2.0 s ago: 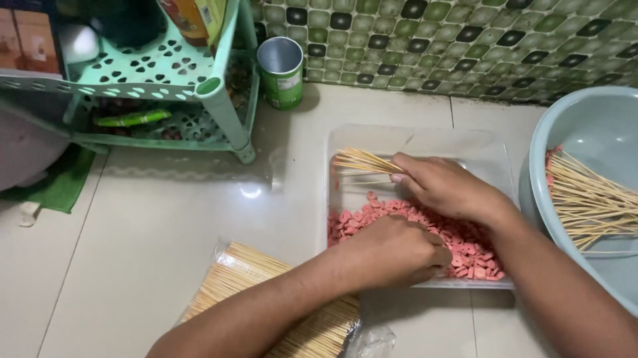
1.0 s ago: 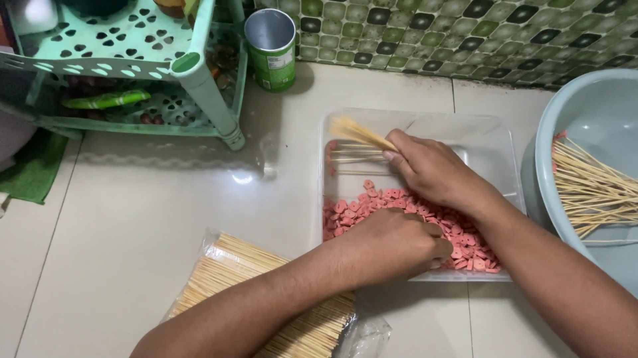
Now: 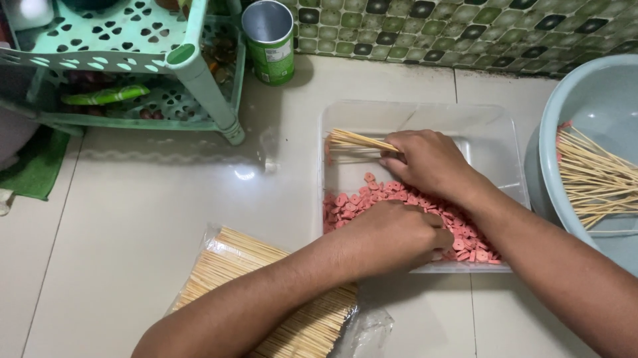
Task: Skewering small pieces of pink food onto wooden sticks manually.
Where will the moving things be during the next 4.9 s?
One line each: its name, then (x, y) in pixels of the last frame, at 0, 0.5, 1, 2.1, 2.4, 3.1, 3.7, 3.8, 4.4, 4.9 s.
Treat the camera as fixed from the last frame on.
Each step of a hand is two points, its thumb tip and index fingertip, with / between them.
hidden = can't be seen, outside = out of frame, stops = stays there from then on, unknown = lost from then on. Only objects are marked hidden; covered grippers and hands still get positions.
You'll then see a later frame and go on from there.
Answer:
bundle of wooden skewers: (371, 142) (409, 157) (418, 168) (423, 159) (438, 146) (483, 144) (481, 145) (479, 145) (479, 145) (455, 143)
pink food slice: hidden hidden hidden hidden (460, 221) (411, 116) (416, 116) (416, 118) (411, 124) (390, 133)
single wooden skewer: hidden hidden hidden hidden hidden (442, 139) (436, 141) (434, 141) (437, 143) (425, 149)
left hand: (435, 256)/(435, 247) (408, 212)/(411, 204) (403, 217)/(414, 205) (419, 238)/(424, 236) (442, 227)/(451, 220) (410, 131)/(402, 125) (417, 135)/(421, 104) (419, 135)/(420, 105) (423, 143)/(425, 108) (458, 199)/(455, 199)
right hand: (389, 161)/(393, 162) (432, 178)/(422, 169) (442, 189)/(435, 184) (443, 180)/(443, 178) (454, 173)/(451, 170) (475, 165)/(477, 156) (470, 165)/(475, 155) (470, 165)/(475, 156) (468, 167)/(471, 158) (461, 168)/(454, 156)

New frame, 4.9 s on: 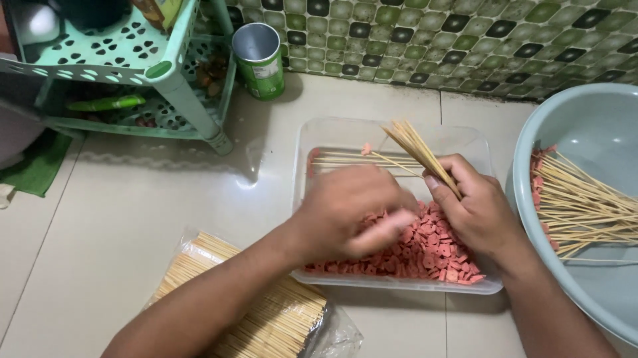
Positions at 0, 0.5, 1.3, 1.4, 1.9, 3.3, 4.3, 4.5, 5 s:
bundle of wooden skewers: (428, 160) (406, 165) (366, 133) (358, 135) (349, 135) (395, 162) (393, 171) (410, 160) (427, 153)
pink food slice: (366, 149) (355, 169) (315, 148) hidden hidden hidden hidden hidden hidden
single wooden skewer: (399, 165) (388, 180) (352, 151) hidden hidden hidden hidden hidden hidden
left hand: (406, 213)/(406, 213) (402, 270)/(386, 260) (402, 274)/(388, 264) (401, 272)/(391, 264) (399, 272)/(391, 266) (380, 235)/(390, 231) (369, 238)/(383, 230) (369, 239)/(383, 228) (403, 232)/(402, 225)
right hand: (433, 185)/(427, 173) (424, 191)/(421, 184) (384, 154)/(384, 153) (379, 156)/(381, 155) (374, 153)/(375, 151) (418, 184)/(403, 180) (421, 198)/(413, 190) (426, 186)/(419, 178) (437, 181)/(429, 161)

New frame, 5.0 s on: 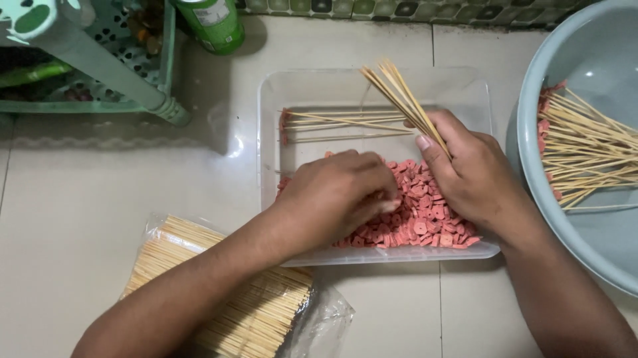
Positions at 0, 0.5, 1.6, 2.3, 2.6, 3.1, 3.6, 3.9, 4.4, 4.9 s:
bundle of wooden skewers: (413, 110) (417, 122) (432, 128) (431, 129) (427, 129) (405, 124) (382, 128) (336, 112) (317, 115) (316, 109)
pink food slice: (396, 202) (340, 98) (341, 95) (355, 108) (350, 110) (339, 116) (325, 133) hidden hidden hidden
single wooden skewer: hidden hidden (389, 127) (390, 130) (388, 129) (377, 134) (365, 146) hidden hidden hidden
left hand: (387, 207)/(385, 200) (342, 113)/(331, 101) (340, 109)/(349, 85) (330, 105)/(341, 76) (337, 109)/(335, 106) (405, 219)/(387, 207) (386, 249)/(383, 240) (388, 248)/(387, 240) (390, 239)/(386, 233) (391, 240)/(387, 234)
right hand: (425, 144)/(415, 120) (422, 149)/(422, 133) (423, 151)/(428, 146) (421, 153)/(428, 146) (421, 153)/(423, 144) (414, 151)/(408, 142) (401, 153)/(400, 150) (368, 134)/(368, 134) (344, 134)/(348, 132) (342, 126)/(347, 129)

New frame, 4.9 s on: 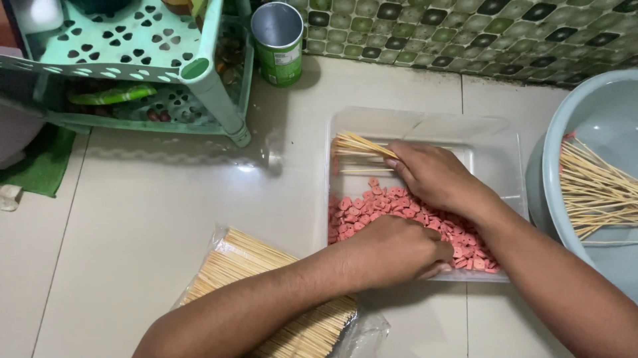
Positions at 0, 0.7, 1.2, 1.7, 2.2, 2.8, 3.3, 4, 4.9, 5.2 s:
bundle of wooden skewers: (370, 145) (412, 135) (426, 180) (419, 186) (417, 188) (416, 188) (415, 187) (414, 187) (420, 184) (424, 178)
left hand: (440, 267)/(432, 260) (431, 249)/(428, 243) (416, 247)/(416, 237) (420, 245)/(414, 243) (418, 244)/(410, 242) (416, 246)/(409, 242) (418, 242)/(411, 239) (417, 245)/(407, 243) (418, 222)/(414, 220) (418, 227)/(415, 219)
right hand: (394, 163)/(395, 165) (434, 164)/(429, 164) (452, 205)/(435, 194) (447, 213)/(437, 198) (443, 210)/(438, 203) (443, 209)/(436, 204) (444, 211)/(437, 204) (444, 210)/(438, 206) (446, 210)/(435, 198) (452, 207)/(442, 192)

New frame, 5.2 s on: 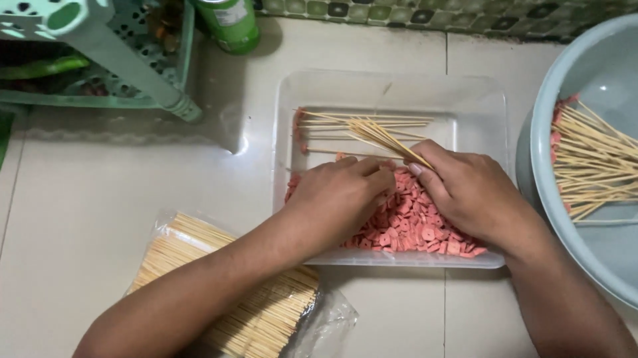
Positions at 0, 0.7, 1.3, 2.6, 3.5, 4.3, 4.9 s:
bundle of wooden skewers: (392, 143) (396, 137) (397, 134) (439, 110) (437, 129) stops
pink food slice: hidden hidden hidden (402, 180) (357, 90) (365, 100) (369, 104)
left hand: (381, 199)/(379, 189) (378, 211)/(398, 181) (368, 210)/(398, 182) (402, 190)/(424, 150) (348, 82)/(358, 80) (367, 103)/(364, 91) (365, 97)/(360, 101)
right hand: (423, 174)/(414, 158) (417, 164)/(419, 158) (418, 161)/(416, 154) (443, 141)/(431, 132) (438, 155)/(436, 143) (434, 158)/(433, 150) (435, 155)/(432, 147)

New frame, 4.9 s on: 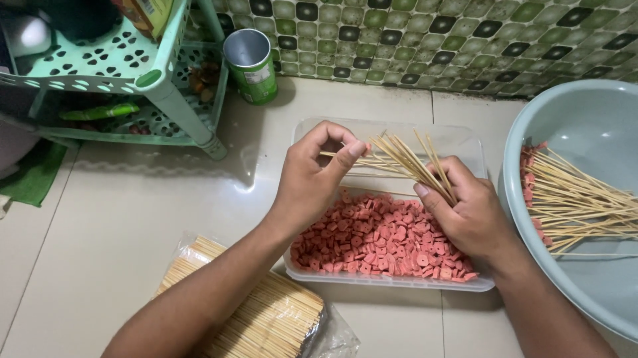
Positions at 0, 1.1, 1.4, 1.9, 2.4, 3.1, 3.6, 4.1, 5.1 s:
bundle of wooden skewers: (421, 171) (372, 154) (353, 149) (350, 156) (358, 145) (389, 180) (381, 180) (382, 178) (422, 146)
pink food slice: (366, 149) (315, 171) hidden hidden hidden hidden hidden hidden hidden
single wooden skewer: (393, 167) (353, 173) (340, 171) hidden hidden hidden hidden hidden hidden
left hand: (362, 143)/(359, 147) (399, 283)/(406, 271) (398, 283)/(405, 268) (396, 283)/(406, 266) (405, 284)/(408, 270) (374, 233)/(380, 220) (377, 244)/(388, 242) (370, 251)/(380, 247) (376, 169)/(368, 162)
right hand: (421, 191)/(418, 184) (399, 175)/(399, 174) (378, 167)/(379, 168) (367, 166)/(375, 171) (380, 164)/(377, 163) (414, 202)/(408, 199) (410, 202)/(393, 202) (404, 199)/(408, 197) (424, 172)/(412, 164)

